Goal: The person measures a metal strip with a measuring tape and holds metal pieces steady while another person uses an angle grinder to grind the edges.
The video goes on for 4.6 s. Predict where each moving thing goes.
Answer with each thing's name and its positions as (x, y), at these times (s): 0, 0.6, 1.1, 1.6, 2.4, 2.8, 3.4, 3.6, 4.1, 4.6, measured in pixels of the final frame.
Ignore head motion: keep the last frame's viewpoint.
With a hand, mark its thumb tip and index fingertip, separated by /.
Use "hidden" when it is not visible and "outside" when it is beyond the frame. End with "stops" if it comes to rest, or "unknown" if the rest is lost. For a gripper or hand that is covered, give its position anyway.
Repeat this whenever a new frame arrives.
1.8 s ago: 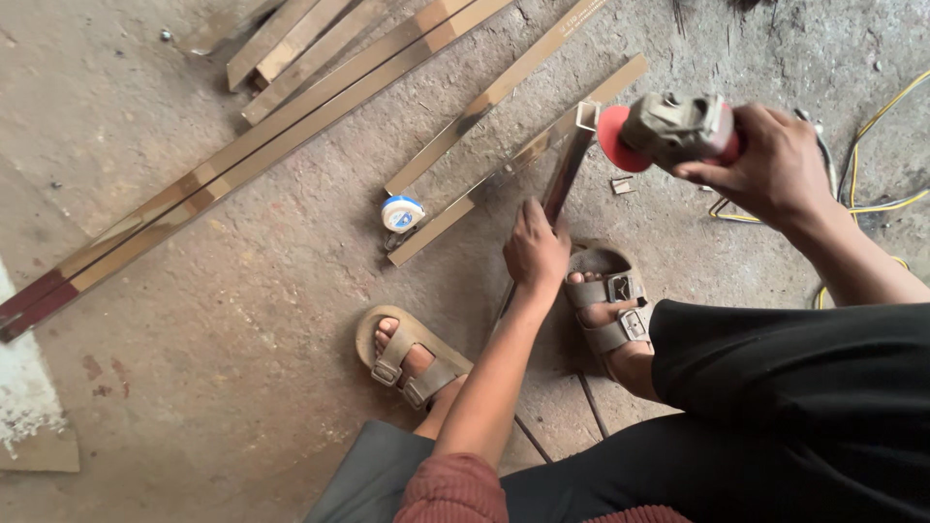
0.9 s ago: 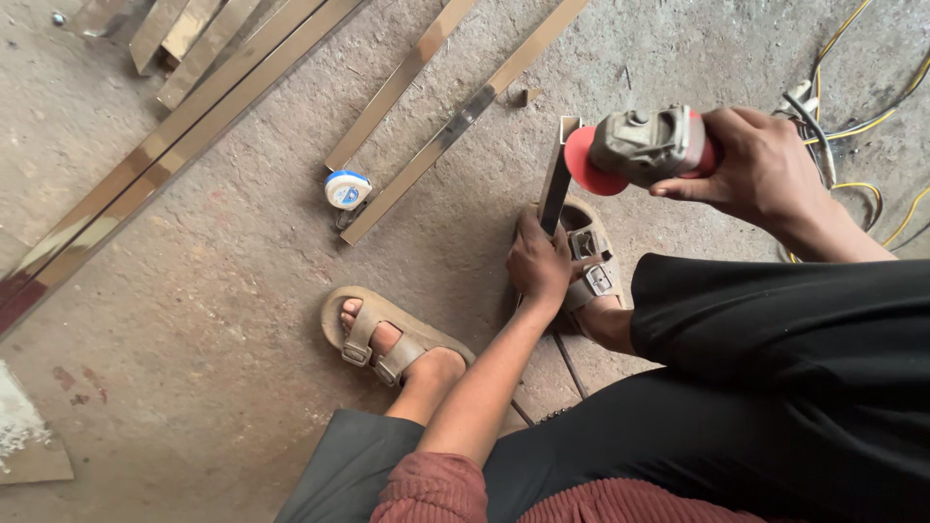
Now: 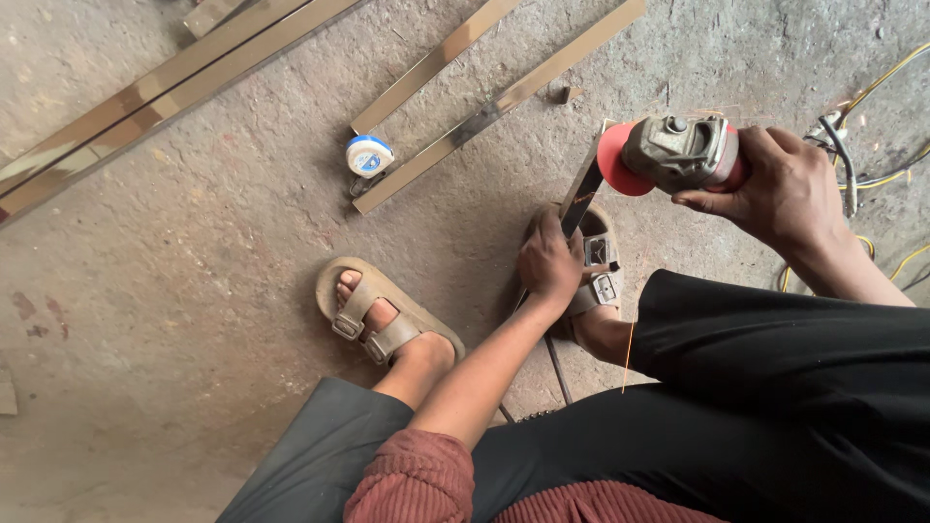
angle grinder with red disc: (690, 155) (698, 144) (710, 137) (714, 131) (715, 131) (760, 147) (696, 135) (693, 136) (700, 138) (704, 149)
right hand: (682, 206)/(737, 157) (695, 198)/(750, 149) (707, 192)/(767, 152) (711, 181)/(773, 146) (718, 179)/(779, 139) (756, 185)/(808, 171) (694, 185)/(754, 132) (692, 192)/(744, 127) (695, 194)/(751, 134) (705, 202)/(753, 130)

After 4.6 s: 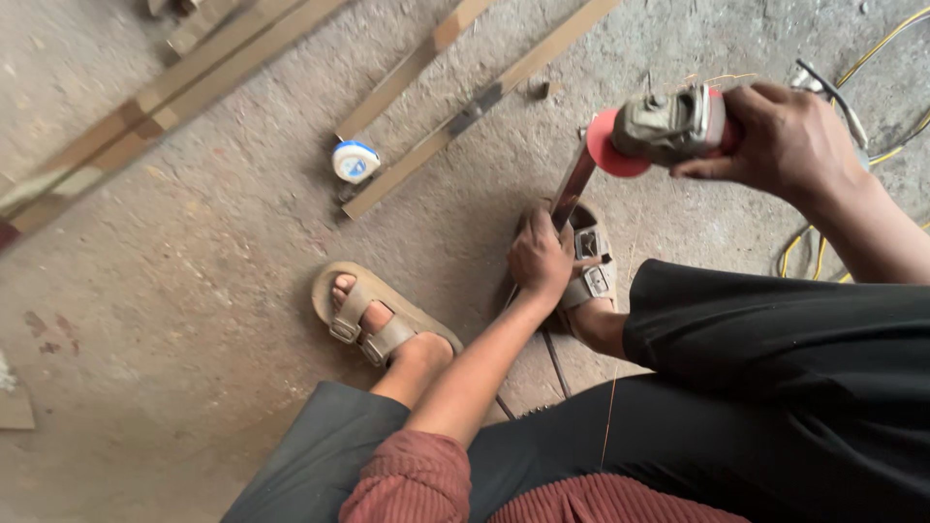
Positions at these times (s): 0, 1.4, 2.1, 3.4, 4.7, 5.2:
angle grinder with red disc: (679, 126) (711, 110) (711, 112) (822, 65) (742, 142) (748, 138)
square steel tube with mitred ends: (562, 208) (547, 219) (540, 230) (567, 175) (293, 247) (350, 161)
left hand: (565, 220)/(545, 212) (567, 218)/(554, 211) (559, 215)/(549, 227) (570, 202)/(544, 168) (220, 256)/(224, 255) (275, 174)/(290, 173)
right hand: (685, 179)/(725, 104) (690, 169)/(759, 98) (689, 168)/(744, 114) (847, 20)/(774, 54) (706, 147)/(775, 113) (706, 141)/(779, 106)

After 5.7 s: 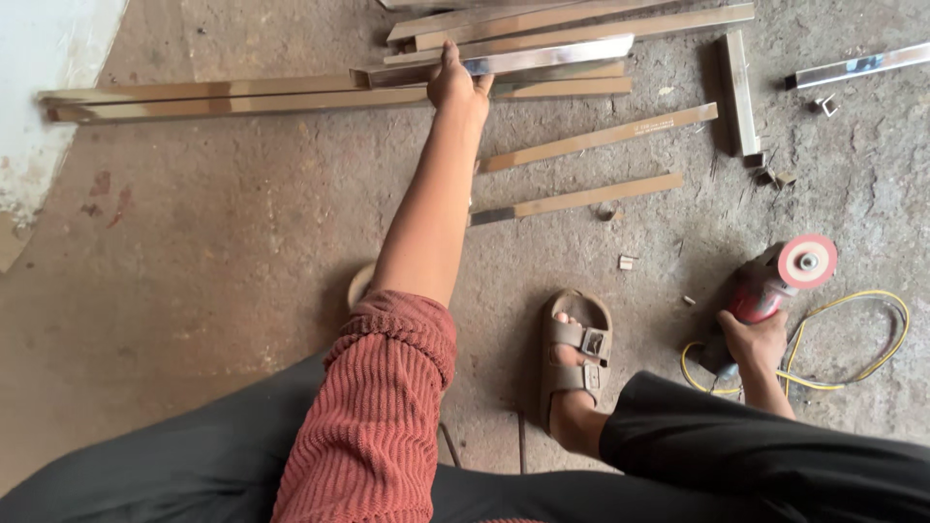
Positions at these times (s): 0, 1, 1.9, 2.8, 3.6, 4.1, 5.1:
angle grinder with red disc: (761, 295) (770, 278) (809, 277) stops
square steel tube: (571, 200) (571, 200) (571, 200) (571, 200) (571, 295) (579, 284) (579, 284)
blue and white tape measure: (463, 187) (450, 169) hidden hidden hidden (627, 295) (591, 275)
left hand: (447, 45)/(451, 52) (467, 174)/(460, 161) (653, 324)/(648, 316) (538, 195)/(542, 175) (550, 335)/(547, 323) (637, 314)/(631, 285) (610, 272)/(600, 274)
right hand: (719, 313)/(772, 310) (733, 299)/(777, 296) (749, 240)/(831, 201) (756, 276)/(756, 266) (704, 325)/(705, 315) (666, 292)/(650, 292) (704, 232)/(696, 218)

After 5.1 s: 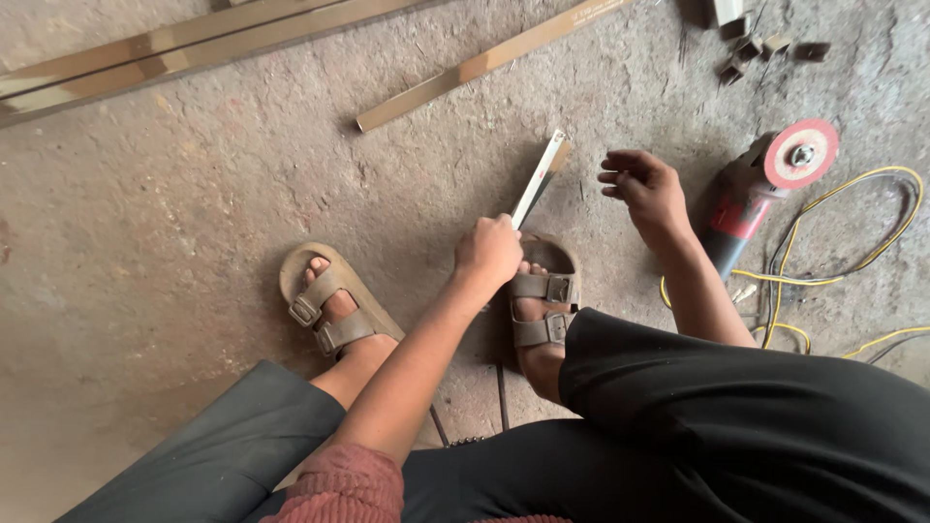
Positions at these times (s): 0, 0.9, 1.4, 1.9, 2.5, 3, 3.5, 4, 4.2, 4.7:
angle grinder with red disc: (748, 200) (748, 200) (748, 200) (748, 200) (748, 200) (748, 200) (748, 200) (742, 200) (750, 194) (723, 232)
blue and white tape measure: (501, 237) (503, 235) (503, 235) (502, 236) (503, 235) (504, 233) (490, 222) (398, 243) stops
small metal marking scrap: hidden (593, 172) (559, 164) (557, 166) (554, 169) (562, 180) (570, 190) stops
left hand: (516, 235)/(509, 236) (518, 229)/(503, 225) (508, 229)/(503, 223) (508, 232)/(504, 224) (507, 232)/(503, 223) (508, 232)/(504, 223) (501, 211)/(488, 201) (487, 207)/(474, 186) (531, 231)/(522, 211) (640, 334)/(618, 262)
right hand: (619, 170)/(611, 151) (595, 173)/(598, 170) (562, 164)/(565, 159) (561, 165)/(563, 161) (554, 168)/(560, 169) (571, 176)/(573, 182) (601, 194)/(615, 183) (709, 224)/(723, 211) (737, 204)/(721, 197) (693, 249)/(682, 225)

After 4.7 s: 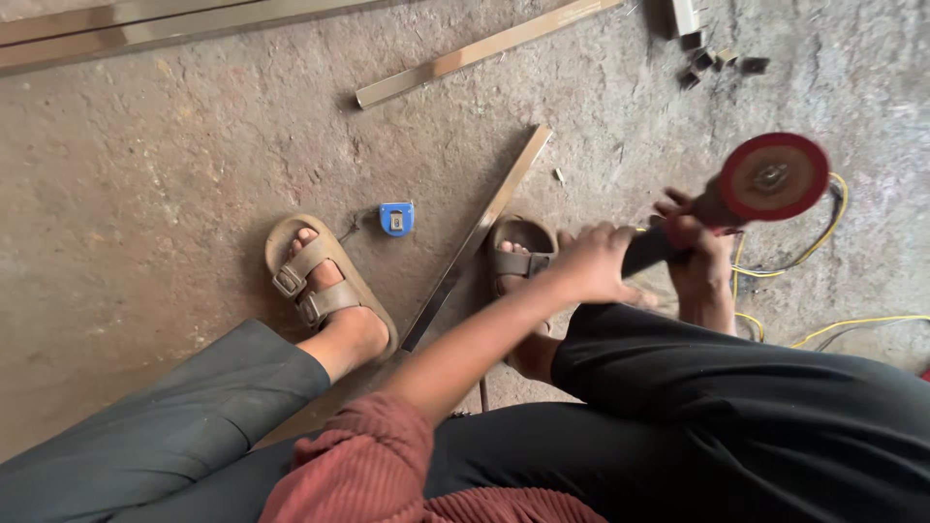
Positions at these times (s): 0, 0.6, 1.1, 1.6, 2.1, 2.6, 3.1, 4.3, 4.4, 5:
angle grinder with red disc: (719, 208) (698, 227) (747, 246) (635, 196) (607, 196) (608, 197) (607, 197) (606, 189) stops
square steel tube: (477, 237) (477, 237) (505, 208) (499, 205) (500, 210) (499, 207) (502, 211) (505, 224) stops
left hand: (644, 297)/(624, 232) (636, 320)/(619, 279) (522, 197)/(520, 182) (503, 190)/(502, 185) (512, 189)/(507, 183) (515, 191)/(508, 183) (514, 190)/(509, 181) (515, 190)/(510, 189) stops
right hand: (695, 219)/(681, 203) (752, 250)/(673, 229) (813, 259)/(728, 249) (657, 168)/(643, 200) (623, 167)/(617, 202) (623, 166)/(617, 200) stops

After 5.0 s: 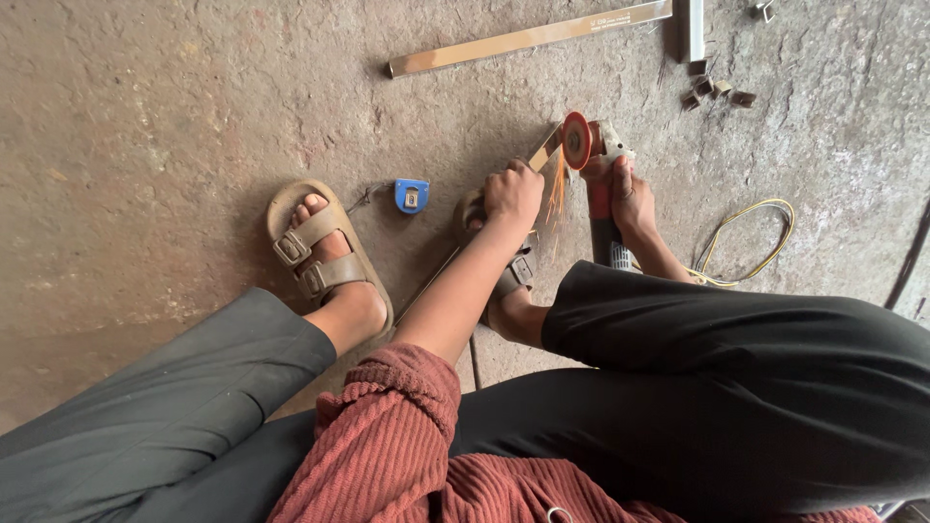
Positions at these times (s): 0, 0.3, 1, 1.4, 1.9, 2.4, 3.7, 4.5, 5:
angle grinder with red disc: (600, 182) (600, 181) (600, 180) (602, 176) (601, 177) (603, 178) (603, 175) (603, 174) (615, 168)
right hand: (624, 161)/(611, 190) (624, 159)/(612, 190) (623, 158)/(611, 193) (625, 153)/(613, 188) (625, 155)/(612, 191) (626, 155)/(614, 192) (624, 150)/(616, 188) (626, 149)/(611, 187) (645, 142)/(623, 181)

